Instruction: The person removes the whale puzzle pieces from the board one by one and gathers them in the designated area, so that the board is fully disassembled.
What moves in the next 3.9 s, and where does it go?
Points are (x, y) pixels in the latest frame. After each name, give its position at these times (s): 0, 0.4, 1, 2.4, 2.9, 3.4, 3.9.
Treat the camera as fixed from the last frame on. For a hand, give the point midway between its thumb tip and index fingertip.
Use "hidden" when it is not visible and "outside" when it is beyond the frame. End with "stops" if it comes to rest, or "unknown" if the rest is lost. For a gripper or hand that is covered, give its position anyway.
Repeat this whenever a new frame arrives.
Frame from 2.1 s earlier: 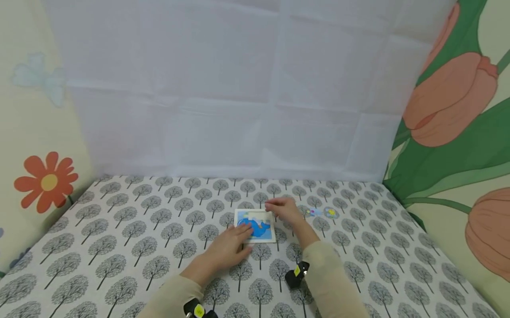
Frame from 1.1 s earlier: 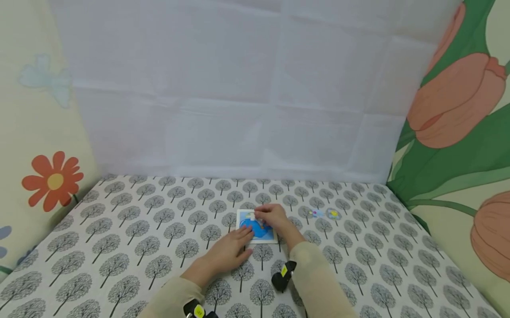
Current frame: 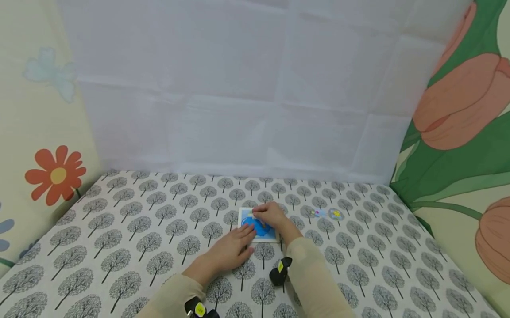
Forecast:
light blue corner puzzle piece: (247, 214) (247, 214) (247, 213) (248, 212) (252, 209) (264, 207) (278, 206)
right hand: (237, 210) (238, 210) (237, 208) (236, 207) (241, 203) (252, 202) (266, 200)

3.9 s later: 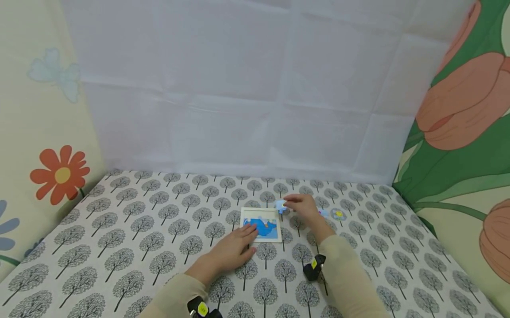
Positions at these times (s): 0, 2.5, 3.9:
light blue corner puzzle piece: (280, 206) (304, 211) (304, 211)
right hand: (268, 200) (291, 205) (290, 202)

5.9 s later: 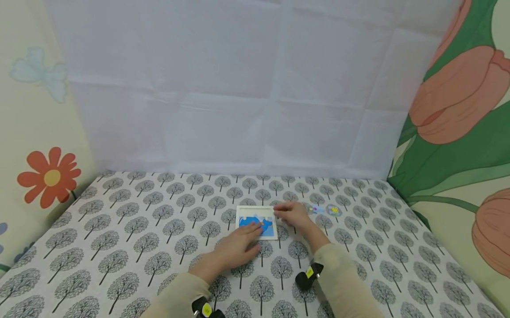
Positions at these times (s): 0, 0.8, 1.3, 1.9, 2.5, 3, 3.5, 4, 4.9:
blue whale tail puzzle piece: (268, 222) (268, 222) (267, 222) (267, 221) (268, 221) (268, 220) (268, 220) (269, 219) (273, 212)

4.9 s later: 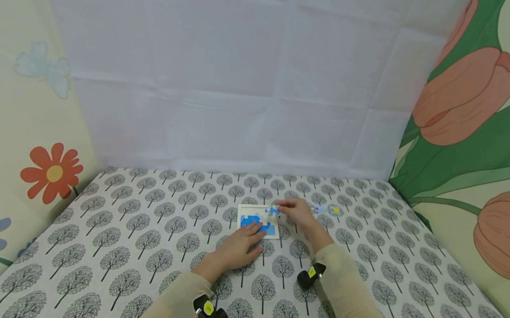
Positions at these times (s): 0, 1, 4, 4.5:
blue whale tail puzzle piece: (274, 211) (301, 204) (340, 223) (339, 223)
right hand: (260, 204) (287, 197) (325, 217) (325, 217)

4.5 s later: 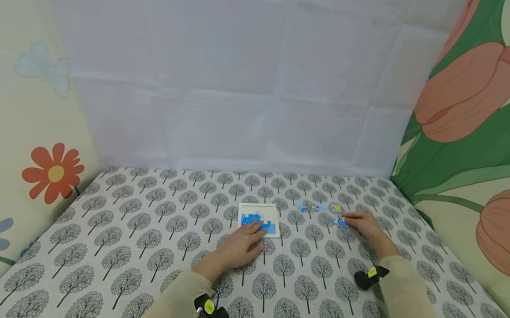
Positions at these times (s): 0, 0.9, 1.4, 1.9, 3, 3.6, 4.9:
right hand: (326, 215) (326, 214) (326, 210) (318, 203) (282, 201) (259, 203) (247, 211)

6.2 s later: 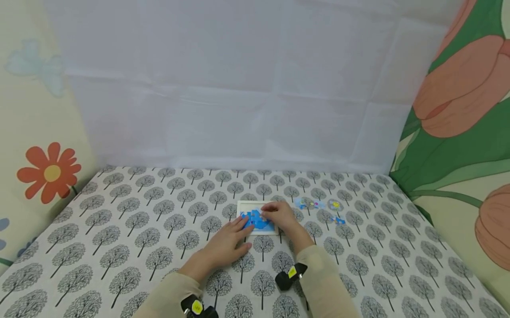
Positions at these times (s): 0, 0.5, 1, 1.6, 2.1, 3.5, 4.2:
blue whale body puzzle piece: (257, 216) (257, 215) (257, 215) (258, 214) (263, 212) (299, 204) (315, 207)
right hand: (245, 210) (245, 210) (245, 210) (246, 208) (251, 206) (286, 199) (302, 201)

